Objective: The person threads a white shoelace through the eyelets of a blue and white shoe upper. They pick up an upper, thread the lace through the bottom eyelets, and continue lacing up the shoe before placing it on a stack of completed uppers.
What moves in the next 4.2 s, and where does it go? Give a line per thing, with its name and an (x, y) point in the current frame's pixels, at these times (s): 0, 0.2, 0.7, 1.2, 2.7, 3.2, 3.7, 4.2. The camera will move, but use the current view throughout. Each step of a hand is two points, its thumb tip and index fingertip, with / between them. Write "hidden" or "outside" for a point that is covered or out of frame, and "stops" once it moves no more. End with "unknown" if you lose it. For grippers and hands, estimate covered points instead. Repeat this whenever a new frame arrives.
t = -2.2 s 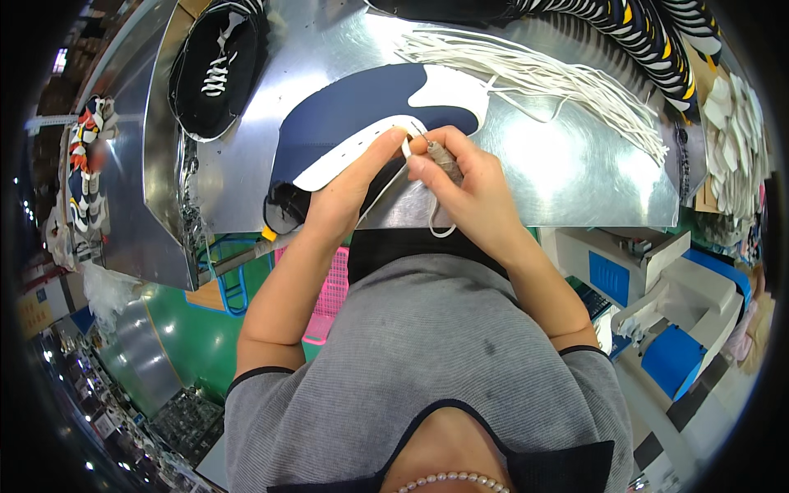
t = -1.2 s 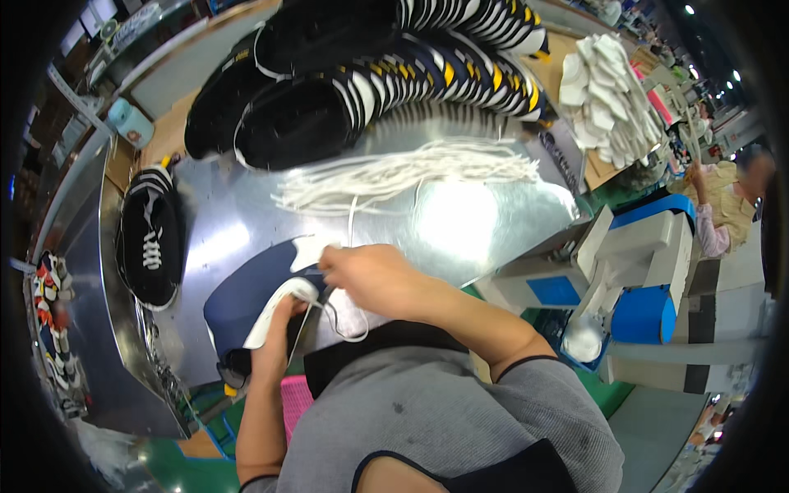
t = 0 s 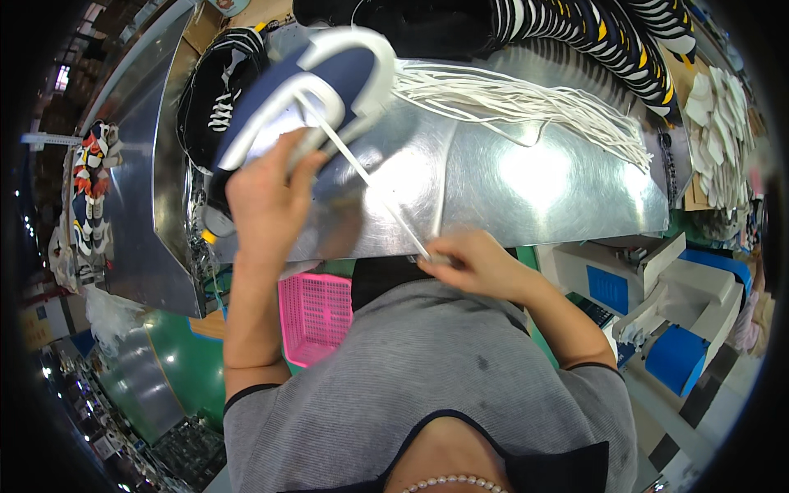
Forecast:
blue and white shoe upper: (302, 108) (253, 86) (385, 176) (402, 175) (375, 179) (383, 177) (411, 172) (413, 165)
white shoelace: (367, 179) (358, 173) (423, 168) (412, 158) (418, 234) (427, 231) (341, 169) (453, 207)
lacing awl: (440, 260) (486, 297) (444, 166) (449, 164) (484, 157) (487, 164) (507, 164) (509, 149)
left hand: (316, 152)/(301, 133) (269, 111)/(252, 90) (395, 203)/(392, 182) (416, 183)/(397, 188) (403, 197)/(403, 207) (388, 189)/(387, 184) (247, 148)/(244, 144) (370, 151)/(367, 147)
right hand: (430, 269)/(432, 265) (475, 303)/(476, 297) (424, 173)/(429, 162) (440, 167)/(447, 160) (438, 179)/(463, 140) (450, 171)/(469, 154) (474, 165)/(489, 147) (488, 145)/(498, 130)

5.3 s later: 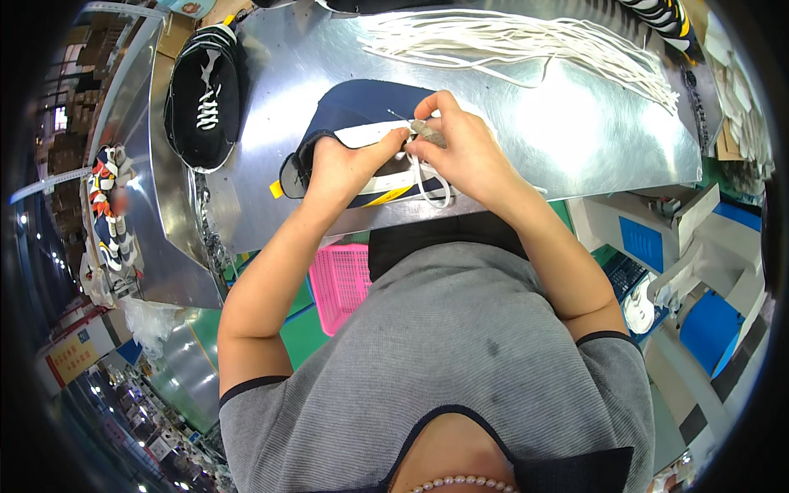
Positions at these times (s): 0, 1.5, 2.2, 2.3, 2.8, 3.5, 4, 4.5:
blue and white shoe upper: (376, 136) (390, 145) (398, 139) (400, 139) (403, 136) stops
white shoelace: (422, 179) (429, 154) (424, 148) (429, 145) (429, 141) (436, 144) (438, 143) (433, 138)
lacing awl: (425, 131) hidden (436, 173) (440, 181) (438, 174) (454, 177) (453, 176) hidden
left hand: (402, 136)/(397, 129) (388, 173)/(401, 172) (400, 172)/(384, 153) (399, 171)/(383, 154) (406, 181)/(394, 169) (413, 173)/(401, 160) (415, 172)/(403, 163) (428, 185)/(421, 170)
right hand: (411, 144)/(424, 116) (427, 101)/(438, 87) (438, 181)/(440, 160) (439, 189)/(443, 173) (435, 177)/(445, 162) (451, 185)/(452, 174) (451, 184)/(456, 172) (435, 169)/(446, 160)

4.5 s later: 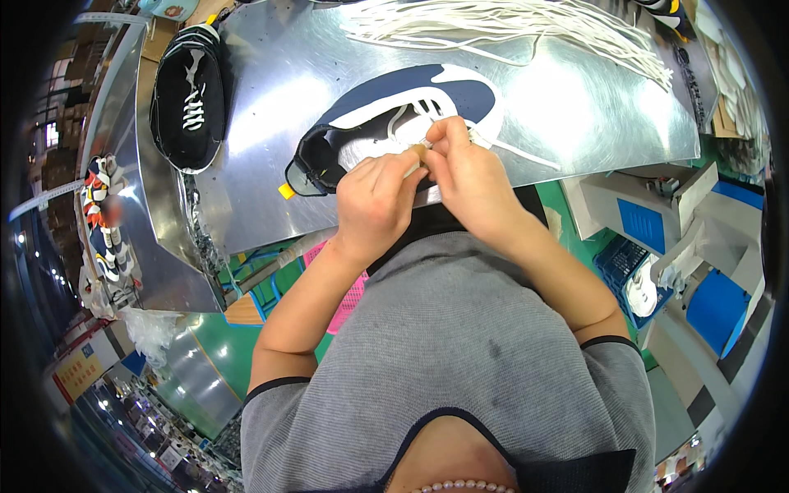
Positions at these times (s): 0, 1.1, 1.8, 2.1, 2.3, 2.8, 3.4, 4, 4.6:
blue and white shoe upper: (397, 121) (390, 154) (398, 142) (400, 141) (398, 137) (413, 101) (407, 113) (392, 77) (390, 115)
white shoelace: (423, 118) (431, 165) (428, 166) (425, 165) (418, 163) (427, 140) (437, 113) (411, 87) (433, 120)
lacing awl: hidden (431, 112) (446, 141) (444, 143) (450, 142) (462, 139) (475, 136) (493, 122) (466, 102)
left hand: (420, 169)/(413, 153) (414, 145)/(376, 109) (406, 151)/(384, 122) (397, 150)/(377, 119) (398, 161)/(386, 126) (388, 143)/(383, 113) (370, 135)/(364, 95) (400, 122)/(391, 114) (402, 140)/(399, 118)
right hand: (427, 152)/(439, 142) (406, 129)/(404, 123) (435, 148)/(445, 131) (433, 149)/(444, 127) (433, 150)/(439, 125) (404, 140)/(394, 80) (466, 144)/(476, 130) (466, 124)/(463, 115) (433, 107)/(439, 94)

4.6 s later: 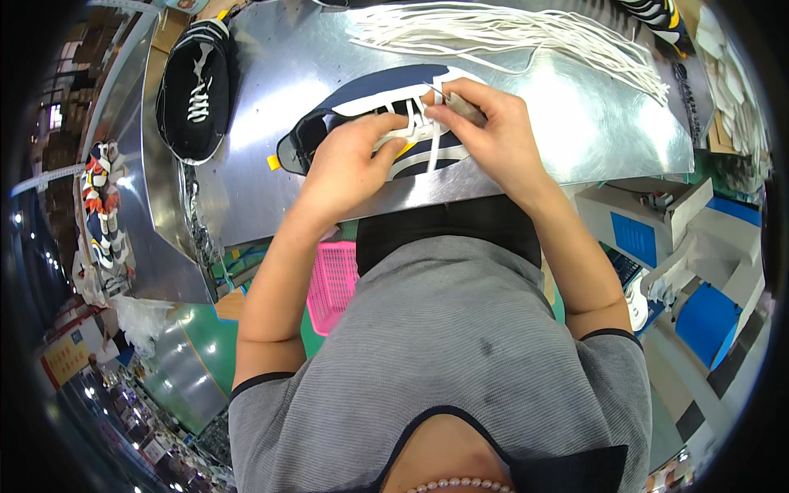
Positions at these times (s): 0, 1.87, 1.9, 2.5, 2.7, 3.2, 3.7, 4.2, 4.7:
blue and white shoe upper: (388, 117) (390, 128) (397, 128) (408, 135) (407, 140) (405, 139) (399, 141) (405, 137) (397, 137)
white shoelace: (429, 123) (424, 141) (428, 143) (437, 145) (446, 129) (431, 142) (438, 149) (438, 155) (427, 147)
lacing awl: (461, 107) (540, 134) (529, 128) (516, 117) (511, 113) (497, 103) (445, 102) (461, 135) (465, 124)
left hand: (398, 141)/(397, 120) (412, 169)/(403, 162) (417, 171)/(408, 163) (423, 178)/(416, 166) (421, 177)/(412, 172) (425, 170)/(410, 122) (420, 132)/(385, 105) (415, 140)/(385, 106) (385, 132)/(371, 100)
right hand: (430, 111)/(436, 98) (499, 140)/(499, 121) (502, 127)/(502, 105) outside (538, 9)/outside (461, 119)/(453, 106) (419, 121)/(422, 115) (446, 134)/(455, 128) (458, 130)/(454, 122)

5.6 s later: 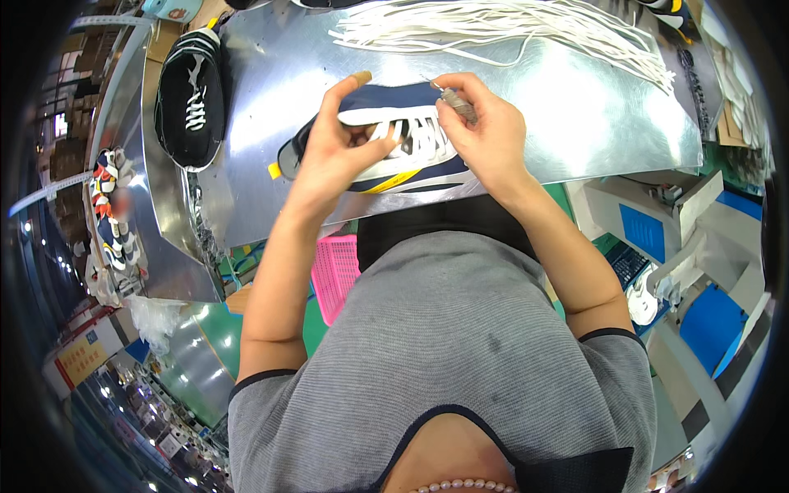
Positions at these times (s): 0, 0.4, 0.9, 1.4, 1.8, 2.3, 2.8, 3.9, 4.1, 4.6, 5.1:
blue and white shoe upper: (394, 138) (388, 138) (396, 117) (383, 128) (377, 124) (382, 120) (380, 120) (295, 162) (201, 132) (186, 100) (175, 105)
white shoelace: (419, 138) (393, 136) (400, 145) (413, 133) (399, 120) (410, 117) (407, 123) (347, 133) (263, 117) (181, 109) (169, 111)
lacing awl: (459, 104) (419, 135) (412, 237) (477, 165) (438, 130) (441, 163) hidden (395, 104) (418, 114) (436, 134) (413, 138)
left hand: (397, 140)/(366, 81) (394, 136)/(378, 94) (382, 91)/(372, 81) (384, 171)/(372, 138) (394, 163)/(387, 142) (400, 155)/(383, 140) (403, 166)/(390, 141) (240, 198)/(255, 154) (206, 127)/(212, 123) (224, 66)/(205, 64) unknown
right hand: (437, 107)/(436, 90) (417, 137)/(403, 128) (402, 239)/(391, 227) (447, 173)/(447, 168) (407, 132)/(412, 134) (430, 166)/(441, 162) (422, 158)/(435, 162) (384, 79)/(367, 85) (408, 98)/(398, 101) (426, 144)/(424, 129) (407, 147)/(404, 130)

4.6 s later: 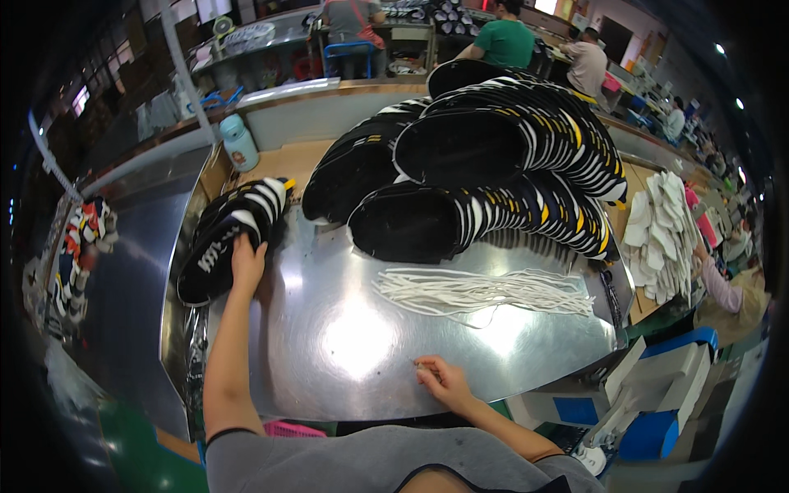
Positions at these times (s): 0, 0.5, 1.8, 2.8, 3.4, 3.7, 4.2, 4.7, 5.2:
lacing awl: (425, 367) (412, 370) (454, 277) hidden hidden (452, 351) (434, 360) (429, 375) (432, 379)
nested stack of shoe uppers: (512, 138) (535, 138) (352, 241) (348, 254) stops
blue and white shoe upper: hidden hidden (312, 286) (316, 321) (368, 352) (377, 361) (379, 352) (379, 365) (374, 375)
white shoelace: hidden hidden hidden hidden (647, 379) (427, 404) (419, 380) (410, 375) (409, 394)
left hand: (261, 243)/(245, 229) (499, 124)/(546, 90) (360, 287)/(371, 268) (350, 318)/(333, 283) (314, 377)/(312, 358) (335, 370)/(333, 353) (395, 344)/(409, 350) (402, 366)/(408, 363) (403, 381)/(403, 368)
right hand: (418, 373)/(416, 363) (408, 376)/(405, 362) (446, 279)/(446, 267) (424, 274)/(422, 268) (728, 376)/(718, 379) (447, 351)/(443, 348) (418, 357)/(415, 355) (413, 378)/(413, 373) (423, 381)/(427, 372)

